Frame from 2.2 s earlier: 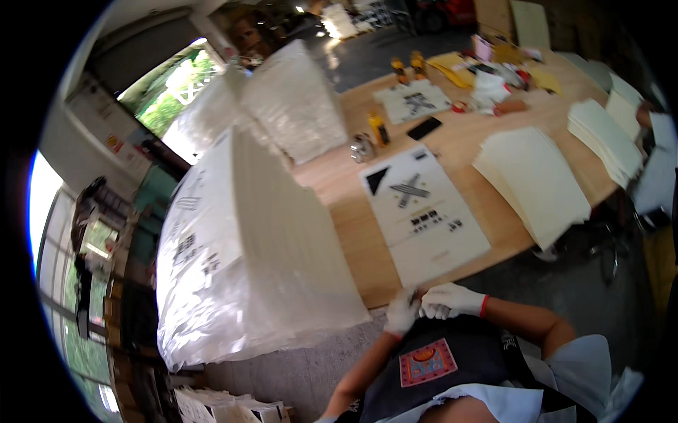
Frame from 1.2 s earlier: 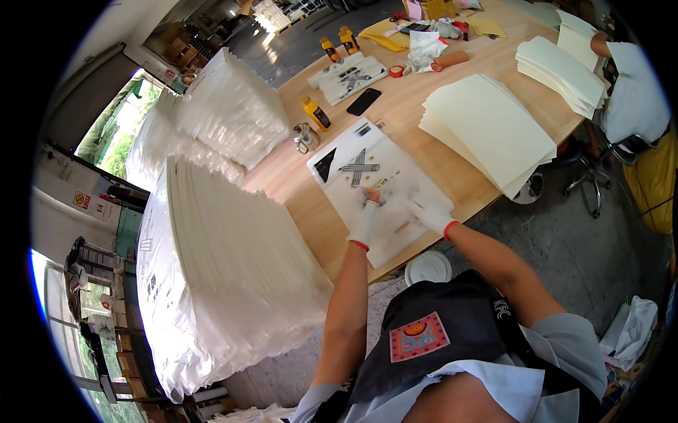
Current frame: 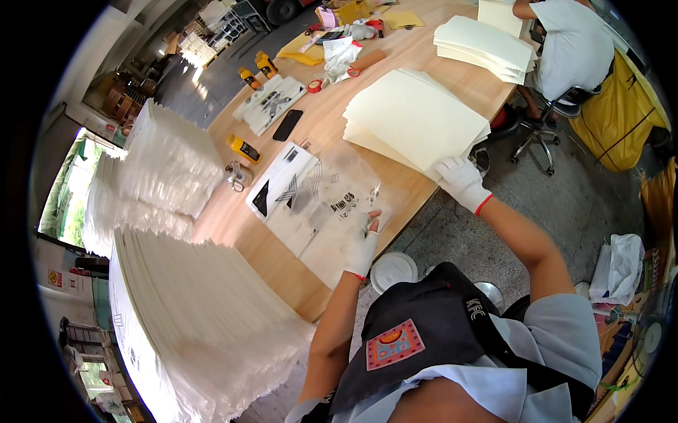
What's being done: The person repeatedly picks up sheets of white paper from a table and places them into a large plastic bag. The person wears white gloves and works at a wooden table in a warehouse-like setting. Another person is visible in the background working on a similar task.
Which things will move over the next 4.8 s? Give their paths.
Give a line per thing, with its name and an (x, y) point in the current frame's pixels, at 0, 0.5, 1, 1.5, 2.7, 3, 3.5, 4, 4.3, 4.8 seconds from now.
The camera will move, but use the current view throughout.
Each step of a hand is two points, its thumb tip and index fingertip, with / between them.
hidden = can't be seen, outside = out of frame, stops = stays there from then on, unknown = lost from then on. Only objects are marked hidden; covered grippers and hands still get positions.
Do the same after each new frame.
clear printed plastic bag: (339, 203) (334, 212) (337, 221) (336, 228) (322, 220) (341, 231) (355, 260) (355, 247) (334, 250) (110, 348)
bundle of white paper sheets: (422, 118) (414, 174) (411, 190) (402, 187) (338, 224) (351, 238) (354, 255) (351, 238) (329, 240) (104, 339)
left hand: (375, 224)/(377, 216) (387, 211)/(390, 206) (422, 237)/(398, 201) (396, 223)/(386, 197) (370, 242)/(376, 227) (369, 286)/(368, 278) (367, 333)/(363, 335) (343, 328)/(346, 327) (334, 302)/(331, 307) outside
right hand: (441, 178)/(437, 167) (417, 246)/(417, 232) (430, 212)/(427, 205) (418, 206)/(421, 204) (374, 253)/(364, 238) (410, 229)/(409, 221) (434, 286)/(441, 283) (433, 251)/(439, 250) (390, 265)/(381, 265) (150, 314)/(177, 312)

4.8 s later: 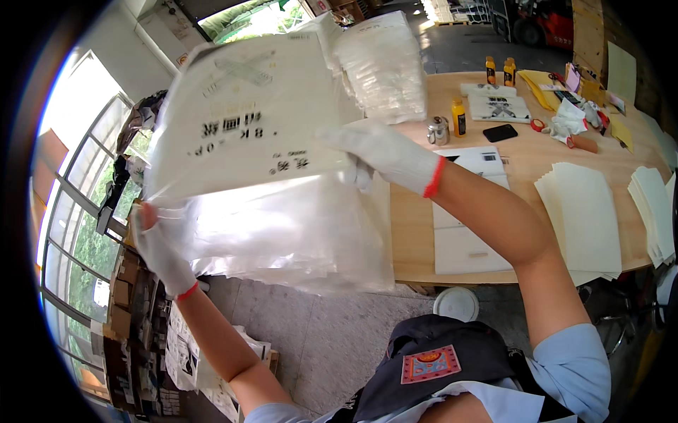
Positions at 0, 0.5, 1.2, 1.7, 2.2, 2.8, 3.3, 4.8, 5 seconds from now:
clear printed plastic bag: (249, 127) (281, 141) stops
bundle of white paper sheets: (249, 116) (295, 133) stops
clear printed plastic bag: (469, 220) (469, 220) (490, 211) (504, 207) (540, 234) (511, 223) (500, 226) (504, 204) (484, 220)
bundle of white paper sheets: (586, 217) (586, 217) (586, 217) (586, 217) (586, 217) (590, 223) (559, 252) (499, 225) (484, 245)
left hand: (149, 212)/(158, 206) (399, 293)/(397, 283) (472, 241)/(471, 243) (487, 194)/(486, 185) (520, 309)/(537, 304) (505, 256)/(519, 247) (515, 253)/(519, 253) (526, 273)/(541, 264) (495, 266)/(503, 257)
right hand: (332, 146)/(347, 169) (426, 290)/(432, 301) (485, 277)/(478, 284) (503, 255)/(498, 269) (485, 254)/(491, 247) (565, 271)/(569, 263) (532, 296)/(537, 287) (494, 246)/(497, 236) (495, 282)/(501, 266)

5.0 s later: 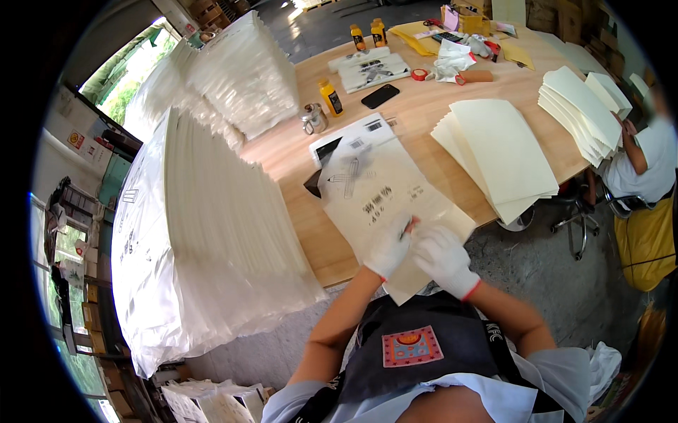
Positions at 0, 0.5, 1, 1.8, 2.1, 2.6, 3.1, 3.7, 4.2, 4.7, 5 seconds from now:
clear printed plastic bag: (381, 199) (388, 230) (395, 229) (195, 249) (121, 255) (138, 223) stops
bundle of white paper sheets: (396, 219) (392, 247) (392, 216) (190, 224) (121, 232) (139, 210) stops
clear printed plastic bag: (350, 140) (350, 140) (350, 140) (350, 140) (350, 140) (350, 140) (385, 188) (387, 183) (388, 173) (418, 212) (456, 217)
left hand: (416, 237)/(421, 224) (355, 287)/(350, 294) (362, 315)/(359, 312) (159, 382)/(141, 365) (109, 329)/(106, 320) (368, 272)/(366, 264) (396, 222)/(392, 224) (361, 177)/(365, 184) (387, 182)/(383, 181) (441, 213)/(449, 205) (456, 262)/(467, 251)
right hand: (422, 253)/(422, 234) (455, 276)/(460, 272) (460, 290)/(467, 293) (321, 215)/(303, 215) (156, 211)/(193, 221) (377, 271)/(383, 283) (426, 264)/(423, 274) (410, 215)/(413, 215) (412, 201)/(414, 197) (408, 213)/(409, 211) (418, 229)/(419, 225)

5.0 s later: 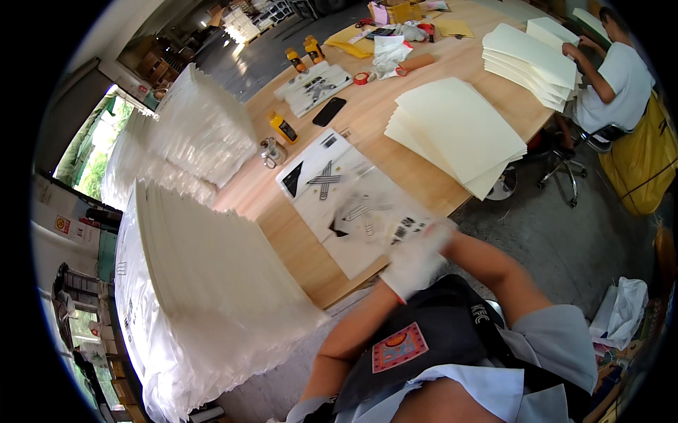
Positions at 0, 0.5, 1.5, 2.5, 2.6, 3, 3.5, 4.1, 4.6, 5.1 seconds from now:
clear printed plastic bag: (383, 224) (364, 213) (368, 237) (354, 197) (348, 207) (365, 233) (373, 249) (369, 226) (136, 280) (136, 292)
bundle of white paper sheets: (463, 128) (462, 126) (449, 191) (370, 203) (370, 218) (378, 245) (374, 244) (365, 216) (131, 262) (136, 279)
left hand: (437, 253)/(445, 239) (398, 215)/(402, 208) (441, 252)/(432, 214) (419, 231)/(432, 216) (402, 236)/(407, 223) (373, 287)/(369, 287) (371, 310)/(362, 313) (353, 277)/(357, 283) (121, 401)/(111, 402) (254, 371)/(243, 370)
right hand: (392, 232)/(394, 227) (467, 182)/(465, 175) (449, 217)/(446, 212) (379, 234)/(373, 214) (395, 249)/(385, 227) (436, 242)/(439, 237) (442, 279)/(451, 279) (431, 240)/(429, 245) (214, 247)/(229, 262) (273, 300)/(292, 310)

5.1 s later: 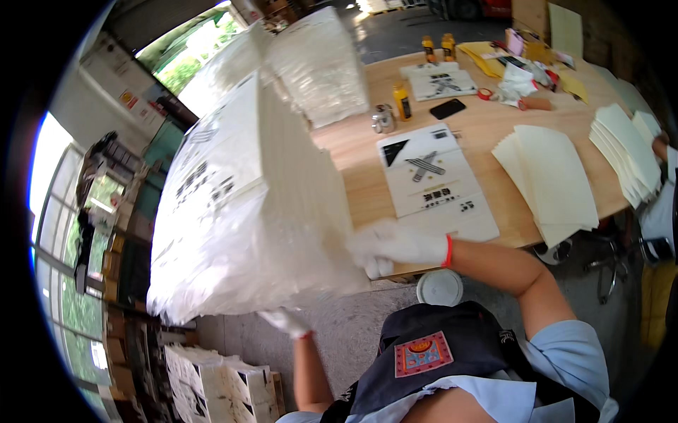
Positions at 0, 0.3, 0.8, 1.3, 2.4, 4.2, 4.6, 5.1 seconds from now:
clear printed plastic bag: (436, 192) (436, 192) (457, 188) (470, 183) (476, 193) (464, 185) (458, 207) (450, 246)
bundle of white paper sheets: (555, 177) (555, 177) (555, 177) (555, 177) (561, 179) (463, 203) (457, 220) (448, 247)
left hand: (270, 305)/(258, 299) (439, 254)/(433, 249) (444, 225)/(441, 226) (428, 175)/(427, 168) (485, 232)/(490, 228) (500, 260)/(515, 247) (468, 262)/(474, 255) (408, 315)/(402, 314)
right hand: (356, 243)/(363, 262) (441, 289)/(441, 299) (466, 264)/(462, 272) (478, 232)/(480, 240) (544, 226)/(544, 221) (461, 224)/(465, 212) (470, 275)/(477, 254) (497, 312)/(501, 310)

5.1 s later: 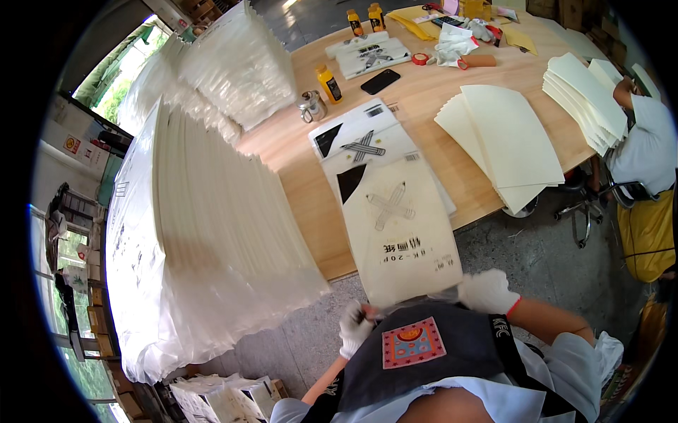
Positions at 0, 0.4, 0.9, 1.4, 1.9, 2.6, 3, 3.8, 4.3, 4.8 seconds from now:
clear printed plastic bag: (400, 235) (399, 214) (384, 212) (86, 240) (128, 223) stops
bundle of white paper sheets: (400, 233) (396, 201) (380, 201) (86, 217) (131, 206) stops
clear printed plastic bag: (362, 148) (362, 148) (362, 148) (362, 148) (362, 148) (410, 179) (417, 176) (450, 182) stops
bundle of white paper sheets: (512, 137) (512, 137) (512, 137) (512, 137) (512, 137) (512, 137) (512, 137) (518, 139) (514, 144) (475, 207)
left hand: (375, 310)/(368, 310) (369, 300)/(364, 299) (376, 255)/(368, 258) (81, 338)/(75, 327) (356, 292)/(351, 285) (394, 203)/(390, 203) (352, 161)/(352, 150) (415, 213)/(419, 208) (453, 204)/(458, 198) (446, 229)/(442, 212)
right hand: (467, 290)/(472, 287) (476, 275)/(478, 276) (427, 247)/(416, 250) (166, 177)/(190, 193) (368, 296)/(375, 286) (407, 214)/(408, 219) (432, 213)/(435, 214) (485, 192)/(486, 188) (496, 189)/(499, 187) (487, 218)/(479, 211)

